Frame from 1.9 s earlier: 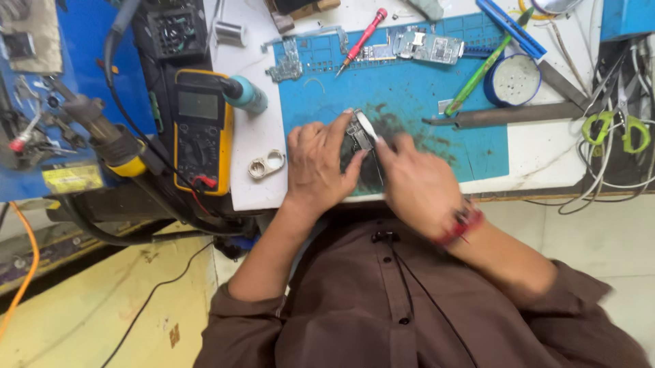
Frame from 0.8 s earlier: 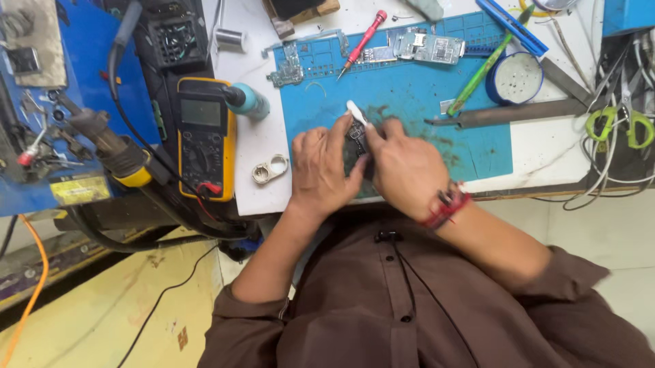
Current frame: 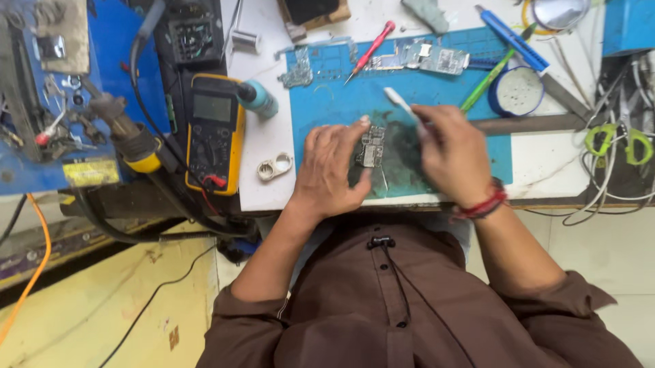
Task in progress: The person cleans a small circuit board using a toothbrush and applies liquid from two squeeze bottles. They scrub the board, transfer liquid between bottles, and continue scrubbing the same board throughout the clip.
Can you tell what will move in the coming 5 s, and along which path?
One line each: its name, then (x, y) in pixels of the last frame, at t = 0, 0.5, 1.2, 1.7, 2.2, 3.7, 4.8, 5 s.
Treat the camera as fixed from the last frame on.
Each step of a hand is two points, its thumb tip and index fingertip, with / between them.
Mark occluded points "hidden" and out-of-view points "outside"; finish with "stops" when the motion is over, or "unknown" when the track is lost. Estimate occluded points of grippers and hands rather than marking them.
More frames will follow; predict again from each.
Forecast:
small dark circuit board: (372, 146) (377, 147) (383, 146) (381, 146) (378, 151) (384, 151) (368, 148) (368, 148)
red and white toothbrush: (416, 118) (412, 153) (418, 160) (417, 160) (431, 140) (453, 143) (423, 153) (421, 154)
teal squeeze bottle with black nozzle: (259, 99) (259, 99) (259, 99) (259, 99) (259, 99) (259, 99) (256, 100) (281, 101)
left hand: (366, 174)/(363, 124) (372, 173)/(375, 123) (376, 170)/(383, 125) (373, 172)/(382, 121) (372, 177)/(383, 115) (384, 189)/(382, 125) (290, 112)/(220, 87) (288, 105)/(272, 80)
right hand: (423, 134)/(416, 117) (420, 164)/(399, 155) (417, 166)/(399, 157) (421, 170)/(400, 160) (423, 154)/(406, 144) (450, 144)/(444, 130) (422, 156)/(424, 143) (421, 158)/(423, 146)

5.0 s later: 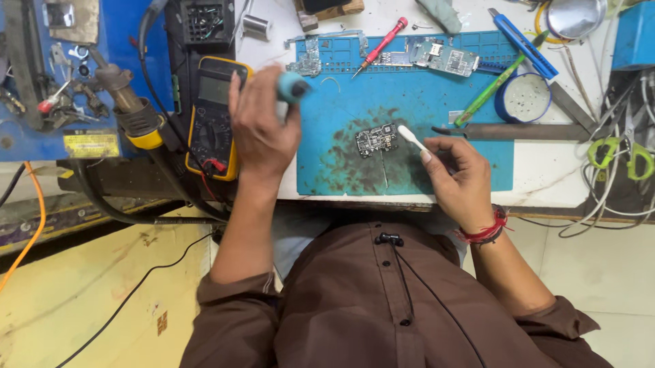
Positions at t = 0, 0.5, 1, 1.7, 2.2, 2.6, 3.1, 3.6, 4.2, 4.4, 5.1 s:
small dark circuit board: (376, 140) (376, 140) (376, 140) (376, 140) (376, 140) (365, 149) (367, 143) (368, 145) (365, 149) stops
red and white toothbrush: (426, 150) (415, 151) (418, 150) (417, 154) (413, 145) (409, 151) (396, 153) (396, 154) (419, 140) (397, 147) (415, 140)
teal squeeze bottle with black nozzle: (290, 87) (320, 111) (330, 104) (297, 106) (260, 86) stops
left hand: (297, 92)/(282, 65) (313, 112)/(329, 102) (322, 104)/(333, 97) (288, 112)/(303, 93) (288, 101)/(220, 71) (373, 164)/(354, 106) (374, 166)/(354, 102) (375, 172)/(354, 104) (376, 170)/(350, 101) (376, 170)/(349, 101) (374, 169)/(345, 100)
right hand: (426, 154)/(428, 143) (418, 157)/(417, 148) (422, 156)/(421, 146) (419, 157)/(418, 148) (417, 155)/(409, 143) (411, 159)/(398, 147) (390, 168)/(377, 155) (393, 167)/(376, 158) (412, 160)/(391, 149) (403, 164)/(385, 153) (398, 158)/(386, 145)

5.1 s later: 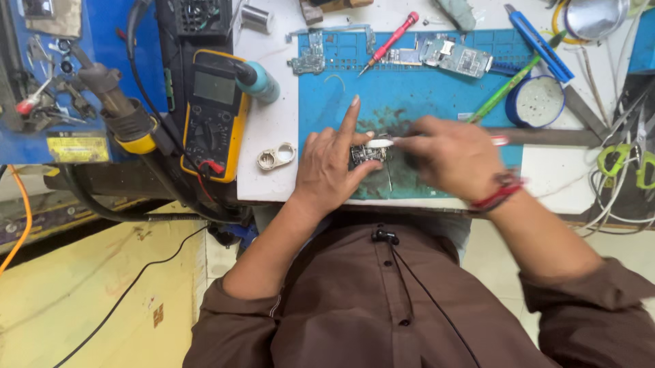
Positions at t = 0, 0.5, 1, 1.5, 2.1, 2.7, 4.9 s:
small dark circuit board: (369, 152) (370, 148) (369, 148) (368, 149) (374, 149) (375, 150) (387, 155)
red and white toothbrush: (422, 142) (434, 152) (400, 156) (444, 154) (433, 137) (431, 159) (453, 80)
left hand: (377, 170)/(349, 99) (380, 172)/(356, 101) (379, 170)/(359, 101) (382, 167)/(347, 108) (379, 169)/(371, 106) (379, 169)/(375, 106) (389, 171)/(375, 112)
right hand: (403, 160)/(391, 146) (415, 167)/(401, 158) (396, 168)/(384, 156) (446, 163)/(435, 152) (422, 152)/(403, 143) (423, 170)/(404, 153) unknown

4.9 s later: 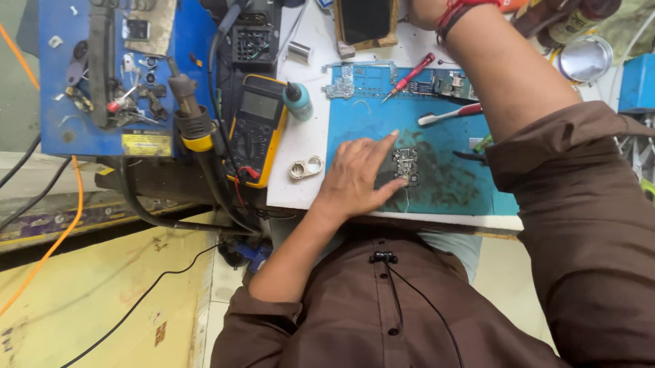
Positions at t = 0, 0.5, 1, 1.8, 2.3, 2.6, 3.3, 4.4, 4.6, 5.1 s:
yellow squeeze bottle: hidden hidden (450, 42) (421, 158) (444, 152) (430, 154) (434, 161) (405, 181) (394, 186) (304, 184)
yellow conical bottle cap: hidden hidden hidden (369, 122) (410, 90) (422, 88) stops
thin needle tip with clear base: hidden hidden hidden hidden hidden (417, 128) (390, 102) stops
left hand: (404, 183)/(393, 130) (399, 178)/(388, 131) (386, 154)/(377, 114) (398, 101)/(376, 129) (421, 129)/(409, 103) (414, 135)/(420, 125) (410, 136)/(402, 106) (414, 191)/(416, 166) (409, 189)/(401, 168) (328, 187)/(304, 167)

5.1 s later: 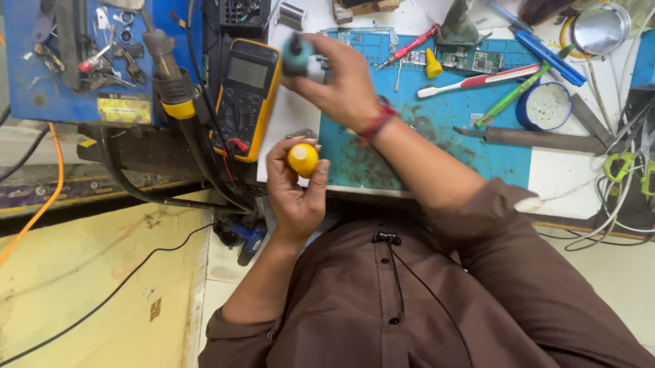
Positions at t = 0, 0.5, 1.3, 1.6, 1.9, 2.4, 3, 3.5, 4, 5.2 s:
teal squeeze bottle with black nozzle: (300, 58) (487, 120) (492, 117) stops
yellow squeeze bottle: (303, 159) (386, 137) (388, 136) (396, 134) (407, 135) stops
left hand: (327, 164)/(303, 141) (386, 150)/(387, 115) (384, 148)/(388, 115) (394, 147)/(397, 114) (411, 148)/(410, 114) stops
right hand: (282, 80)/(292, 33) (484, 136)/(492, 103) (493, 128)/(496, 103) (510, 114)/(491, 101) (497, 115)/(487, 100) stops

